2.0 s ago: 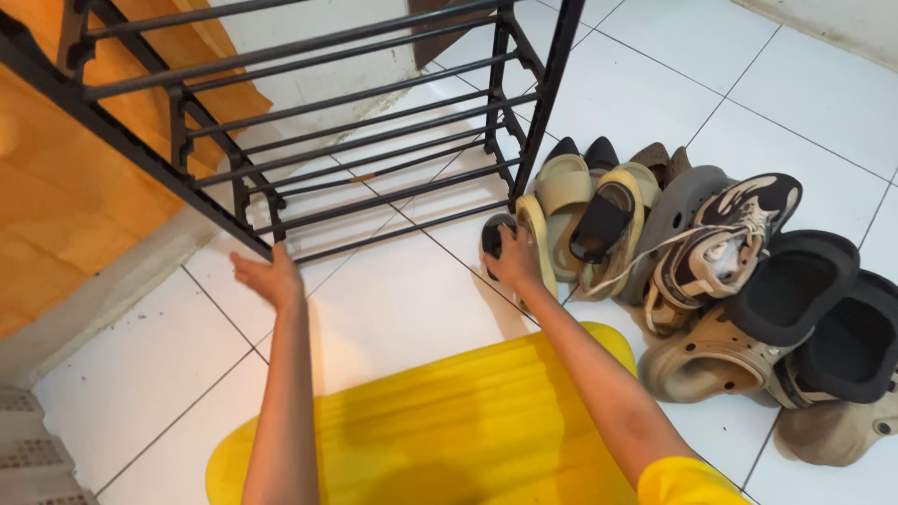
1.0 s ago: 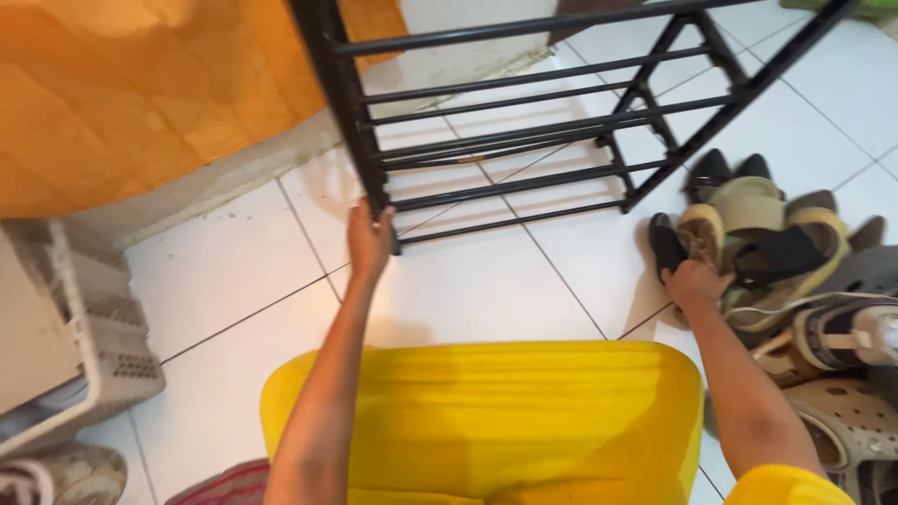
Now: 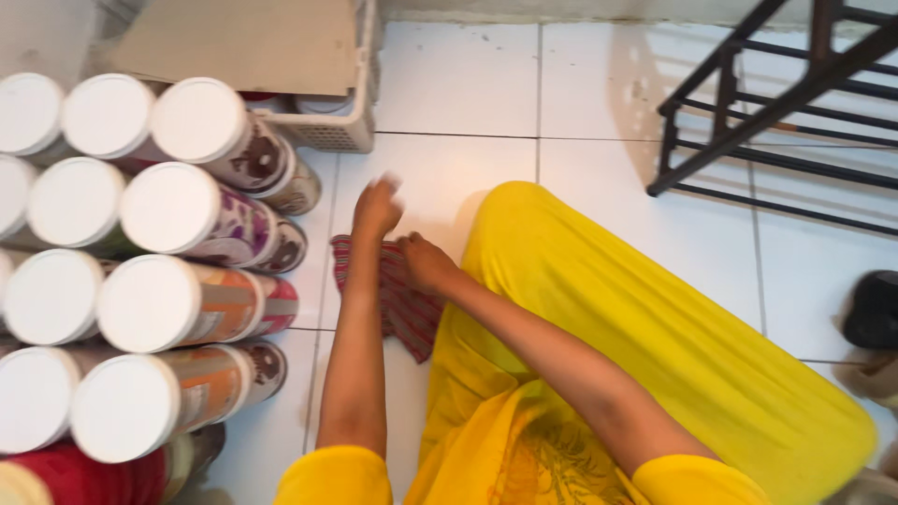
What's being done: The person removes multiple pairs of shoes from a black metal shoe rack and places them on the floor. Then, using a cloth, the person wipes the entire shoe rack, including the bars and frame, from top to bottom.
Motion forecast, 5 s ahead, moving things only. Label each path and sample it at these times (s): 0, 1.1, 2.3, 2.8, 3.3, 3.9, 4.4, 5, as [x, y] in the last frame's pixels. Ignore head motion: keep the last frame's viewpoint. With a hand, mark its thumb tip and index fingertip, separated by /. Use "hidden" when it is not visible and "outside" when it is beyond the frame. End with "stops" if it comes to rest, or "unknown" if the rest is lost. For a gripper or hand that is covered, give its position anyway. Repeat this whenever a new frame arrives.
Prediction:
black metal shoe rack: [800, 119] [800, 119] outside outside outside outside outside outside
red striped cloth: [397, 292] [853, 218] outside outside outside outside outside outside
left hand: [395, 190]/[372, 168] [863, 107]/[871, 103] outside outside outside outside outside outside
right hand: [406, 266]/[402, 245] outside outside outside outside outside outside outside

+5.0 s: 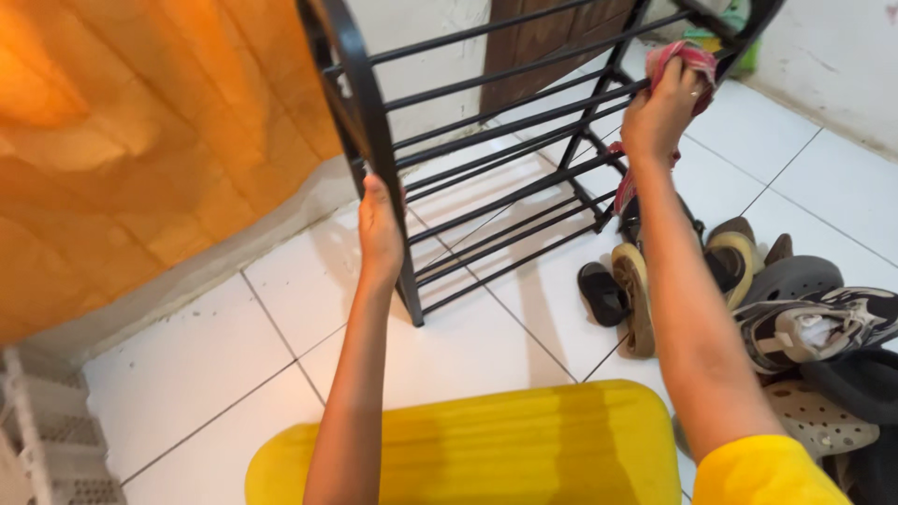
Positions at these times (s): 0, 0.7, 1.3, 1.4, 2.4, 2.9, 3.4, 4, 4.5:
black metal shoe rack: [512, 126] [544, 160] [600, 190] [588, 190] [506, 212] [514, 221] [514, 206] [540, 215] [564, 214]
red striped cloth: [673, 81] [512, 241] [646, 245] [642, 233] [642, 114] [564, 136] [561, 247] [527, 146] [516, 206]
left hand: [369, 179]/[405, 191] [460, 238]/[484, 228] [485, 202]/[432, 164] [489, 154]/[453, 116] [482, 211]/[438, 165] [477, 221]/[445, 182] [471, 217]/[423, 176] [417, 77]/[485, 46] [496, 106]/[514, 75]
right hand: [645, 93]/[666, 58] [520, 223]/[519, 179] [655, 240]/[644, 225] [629, 233]/[635, 209] [506, 91]/[521, 66] [422, 179]/[441, 166] [584, 236]/[593, 221] [503, 141]/[543, 107] [472, 222]/[471, 204]

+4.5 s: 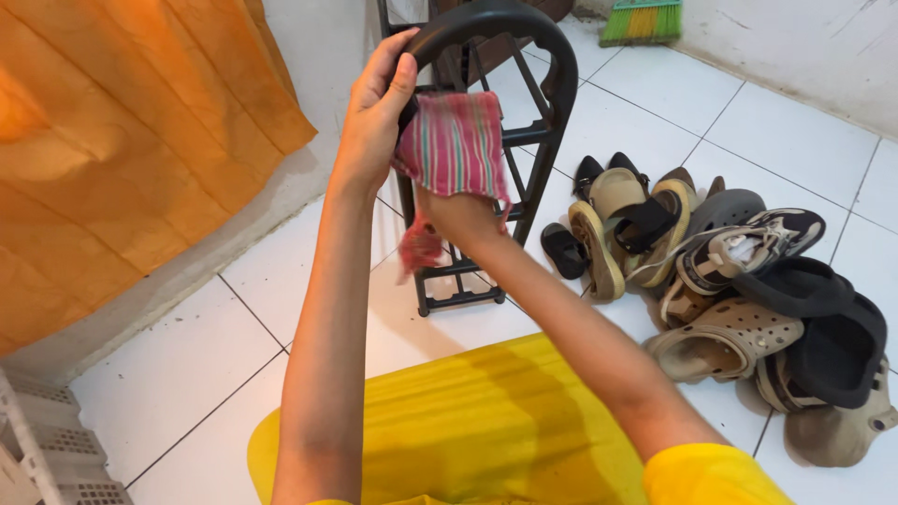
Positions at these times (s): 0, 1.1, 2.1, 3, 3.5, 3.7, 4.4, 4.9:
black metal shoe rack: [480, 140] [483, 148] [490, 154] [484, 158] [485, 158] [485, 158] [486, 158] [474, 148]
red striped cloth: [452, 151] [511, 161] [436, 219] [505, 219] [448, 152] [466, 212] [471, 306] [461, 219]
left hand: [409, 55]/[424, 33] [427, 65]/[434, 40] [417, 70]/[439, 67] [420, 75]/[440, 67] unknown
right hand: [417, 171]/[413, 154] [478, 204]/[491, 161] [412, 211]/[415, 185] [495, 239]/[487, 219] [430, 187]/[430, 152] [436, 137]/[432, 116] [481, 307]/[475, 298] [451, 229]/[447, 205]

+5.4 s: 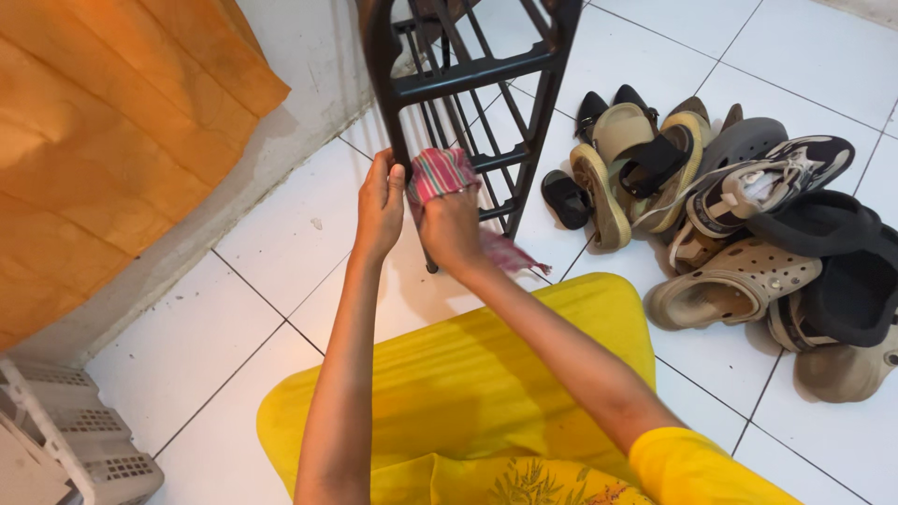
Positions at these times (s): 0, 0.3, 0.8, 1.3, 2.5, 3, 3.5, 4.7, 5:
black metal shoe rack: [463, 105] [459, 100] [460, 105] [459, 119] [460, 120] [464, 120] [461, 125] [463, 132] [459, 136]
red striped cloth: [445, 180] [432, 186] [519, 124] [506, 169] [474, 211] [456, 224] [451, 212] [515, 244] [503, 246]
right hand: [429, 201]/[424, 191] [438, 202]/[428, 189] [508, 152]/[514, 150] [492, 188]/[480, 156] [467, 227]/[460, 222] [439, 254]/[438, 245] [457, 224]/[457, 210] [486, 265]/[492, 242] [493, 264]/[489, 244]

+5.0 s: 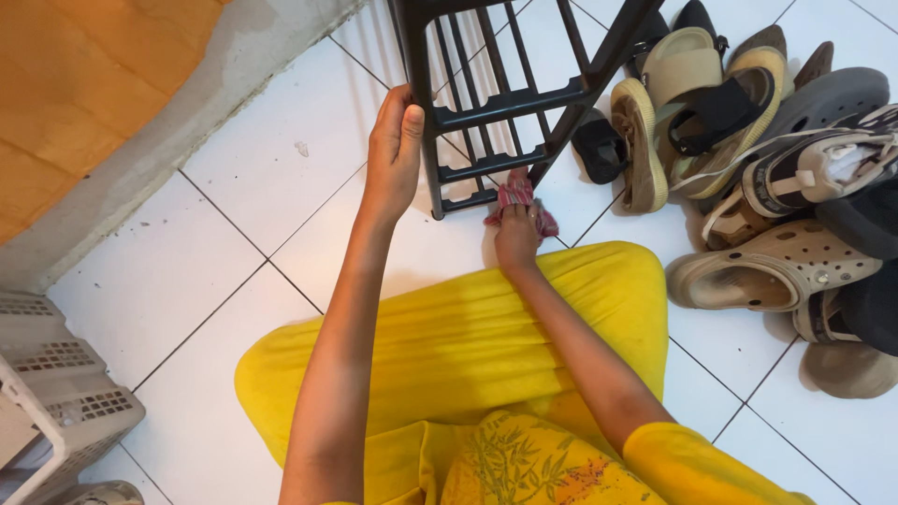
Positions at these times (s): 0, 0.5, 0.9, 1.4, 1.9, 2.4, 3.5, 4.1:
black metal shoe rack: [498, 77] [504, 75] [501, 81] [506, 84] [510, 69] [502, 59] [447, 9] [463, 30]
red striped cloth: [519, 201] [507, 206] [462, 210] [449, 230] [429, 254] [558, 180] [501, 236] [436, 223]
left hand: [415, 107]/[428, 94] [420, 109]/[430, 93] [418, 106]/[431, 94] [422, 108]/[431, 92] [447, 117]/[434, 109] [441, 114]/[429, 109] [325, 87]/[311, 69] [236, 168]/[262, 133]
right hand: [505, 219]/[504, 196] [488, 220]/[499, 192] [448, 237]/[449, 214] [452, 249]/[447, 216] [440, 244]/[431, 227] [571, 179]/[581, 152] [455, 245]/[462, 216] [461, 226]/[445, 193]

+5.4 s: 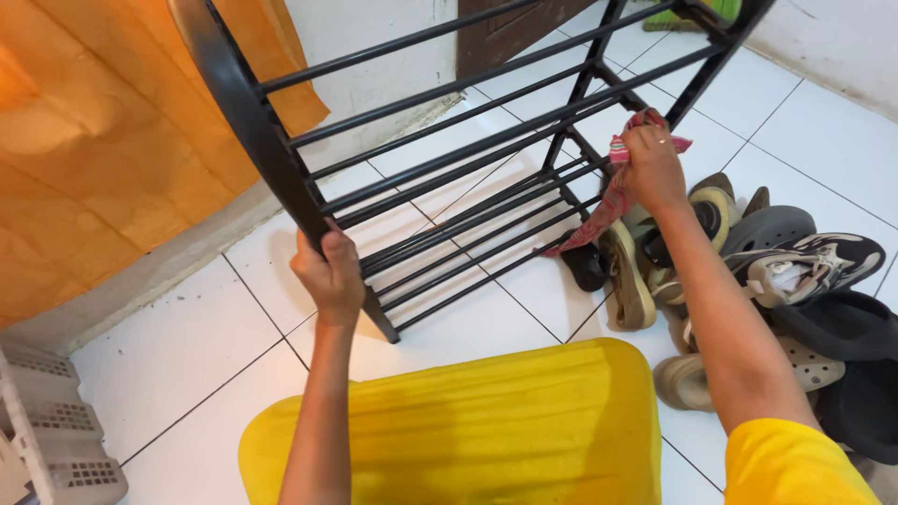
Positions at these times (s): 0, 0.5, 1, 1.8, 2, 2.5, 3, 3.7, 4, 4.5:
black metal shoe rack: [470, 147] [459, 161] [462, 162] [463, 157] [457, 156] [452, 146] [446, 151] [443, 150] [434, 157] [429, 161]
red striped cloth: [624, 168] [477, 187] [396, 240] [596, 172] [543, 119] [384, 194] [515, 178] [559, 146] [573, 152] [568, 172]
left hand: [332, 235]/[342, 231] [256, 237]/[289, 239] [271, 239]/[298, 235] [272, 242]/[298, 238] [268, 244]/[294, 240] [264, 248]/[291, 234] [259, 246]/[285, 233] [256, 243]/[282, 233] [249, 248]/[278, 239] [250, 252]/[275, 238]
right hand: [624, 161]/[619, 142] [453, 151]/[441, 149] [314, 232]/[317, 228] [581, 123]/[575, 122] [531, 90]/[522, 93] [314, 177]/[312, 162] [488, 119]/[493, 112] [554, 105]/[574, 88] [607, 99]/[627, 82] [583, 120]/[579, 108]

